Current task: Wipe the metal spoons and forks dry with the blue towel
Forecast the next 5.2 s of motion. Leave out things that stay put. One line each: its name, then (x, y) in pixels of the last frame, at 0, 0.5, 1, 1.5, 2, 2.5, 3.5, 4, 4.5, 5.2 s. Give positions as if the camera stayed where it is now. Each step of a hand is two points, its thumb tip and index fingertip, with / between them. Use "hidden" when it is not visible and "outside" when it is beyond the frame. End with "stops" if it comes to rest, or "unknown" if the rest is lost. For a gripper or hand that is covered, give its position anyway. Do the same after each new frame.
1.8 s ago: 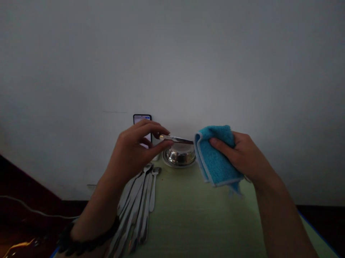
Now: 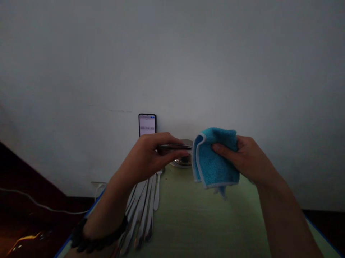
blue towel: (216, 158) (213, 178) (211, 156) (216, 182) (214, 153) (217, 159) (219, 173) (219, 158) (223, 136) (217, 138)
long metal spoon: (190, 148) (189, 154) (188, 144) (191, 155) (190, 141) (194, 143) (194, 156) (193, 145) (211, 145) (219, 135)
left hand: (187, 154)/(186, 149) (185, 158)/(186, 155) (185, 150)/(183, 142) (186, 156)/(186, 150) (183, 145)/(182, 140) (180, 143)/(178, 144) (184, 156)/(175, 161) (178, 144)/(173, 154) (199, 157)/(198, 172) (186, 158)/(179, 175)
right hand: (213, 147)/(213, 150) (209, 166)/(195, 153) (208, 145)/(208, 153) (209, 168)/(198, 156) (213, 143)/(211, 136) (212, 150)/(207, 144) (214, 166)/(197, 157) (216, 143)/(209, 137) (233, 120)/(227, 117) (222, 125)/(213, 129)

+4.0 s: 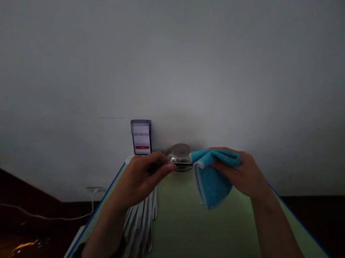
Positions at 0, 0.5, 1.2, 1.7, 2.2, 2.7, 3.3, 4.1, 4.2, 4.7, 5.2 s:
blue towel: (214, 176) (217, 149) (211, 153) (194, 202) (221, 203) (224, 197) (228, 200) (223, 192) (220, 186) (224, 190) (205, 187)
long metal spoon: (189, 163) (206, 161) (213, 151) (194, 180) (191, 172) (196, 178) (186, 169) (184, 165) (184, 164) (191, 168) (207, 180)
left hand: (174, 165)/(169, 173) (194, 177)/(194, 190) (182, 176)/(176, 192) (175, 164)/(166, 174) (158, 159)/(157, 168) (167, 184)/(168, 188) (153, 163)/(151, 170) (151, 158)/(153, 157) (151, 157)/(152, 157) (159, 162)/(159, 164) (183, 176)/(181, 178)
right hand: (211, 161)/(204, 154) (226, 136)/(221, 129) (216, 141)/(207, 143) (182, 182)/(185, 193) (210, 186)/(201, 180) (214, 184)/(204, 181) (223, 183)/(208, 171) (212, 180)/(202, 169) (213, 181)/(203, 168) (213, 177)/(208, 176) (196, 179)/(201, 185)

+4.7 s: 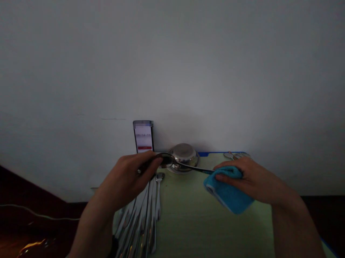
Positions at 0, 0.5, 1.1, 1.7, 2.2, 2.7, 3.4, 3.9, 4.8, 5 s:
blue towel: (229, 191) (210, 187) (210, 193) (210, 193) (208, 194) (204, 196) (205, 193) (195, 200) (194, 207) (194, 207)
long metal spoon: (194, 168) (211, 180) (209, 180) (211, 186) (205, 187) (203, 194) (204, 189) (194, 182) (175, 163) (195, 173)
left hand: (162, 162)/(162, 164) (187, 177)/(185, 178) (181, 180)/(194, 164) (191, 191)/(203, 172) (183, 177)/(182, 179) (183, 177)/(180, 182) (179, 185)/(174, 194) (173, 165)/(168, 174) (146, 152)/(141, 162) (171, 157)/(167, 166)
right hand: (217, 177)/(212, 176) (200, 179)/(204, 185) (198, 181)/(204, 187) (197, 180)/(198, 184) (191, 180)/(193, 181) (187, 180)/(186, 177) (194, 185)/(193, 183) (180, 184)/(182, 185) (204, 217)/(195, 185) (224, 190)/(205, 187)

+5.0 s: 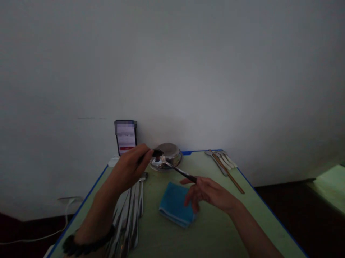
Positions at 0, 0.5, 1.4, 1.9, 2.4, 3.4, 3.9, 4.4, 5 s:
long metal spoon: (176, 168) (217, 166) (218, 161) stops
long metal spoon: hidden (116, 201) (116, 201) (116, 201) (116, 201) (116, 201) (116, 201) (112, 198) (108, 195)
left hand: (152, 154)/(149, 162) (195, 176)/(195, 169) (200, 180)/(201, 180) (200, 181)/(201, 180) (199, 179)/(200, 180) (124, 190)/(123, 186) unknown
right hand: (198, 179)/(183, 179) (219, 170)/(213, 168) (215, 161)/(216, 157) (215, 161)/(216, 158) (215, 161)/(214, 156) (169, 191)/(167, 188) stops

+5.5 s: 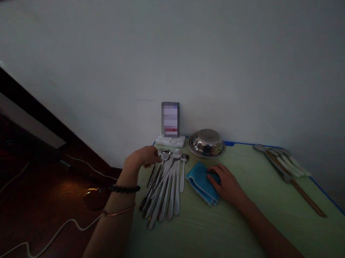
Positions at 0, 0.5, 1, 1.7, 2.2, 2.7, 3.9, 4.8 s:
blue towel: (203, 183) (203, 183) (202, 183) (229, 188) (252, 132) (223, 152) (240, 196) (241, 185)
long metal spoon: (157, 168) (164, 169) (173, 170) (186, 165) (196, 144) (215, 140) (230, 154) (242, 147)
right hand: (209, 175)/(207, 173) (210, 176)/(208, 173) (206, 182)/(205, 173) (246, 160)/(240, 165) (288, 116)/(282, 120) (231, 126)/(244, 117) (239, 174)/(234, 173) (252, 157)/(241, 155)

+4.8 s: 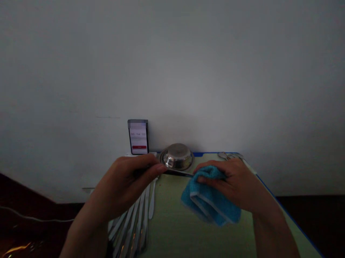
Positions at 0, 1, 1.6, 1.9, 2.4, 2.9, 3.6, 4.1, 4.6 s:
blue towel: (209, 196) (200, 183) (198, 174) (201, 184) (208, 189) (204, 202) (205, 203) (202, 203) (222, 185)
long metal spoon: (183, 174) (175, 166) (177, 159) (176, 164) (182, 174) (181, 180) (182, 183) (179, 182) (180, 173)
left hand: (162, 167)/(154, 179) (161, 171)/(153, 183) (162, 166)/(154, 177) (159, 169)/(154, 177) (172, 178)/(168, 180) (160, 172)/(166, 168) (173, 184)/(169, 188) (168, 181)/(167, 187) (155, 178)/(151, 186)
right hand: (198, 178)/(192, 176) (195, 172)/(191, 166) (201, 155)/(195, 155) (196, 173)/(190, 167) (201, 181)/(189, 174) (193, 193)/(194, 197) (193, 195)/(198, 201) (189, 194)/(192, 195) (210, 169)/(212, 170)

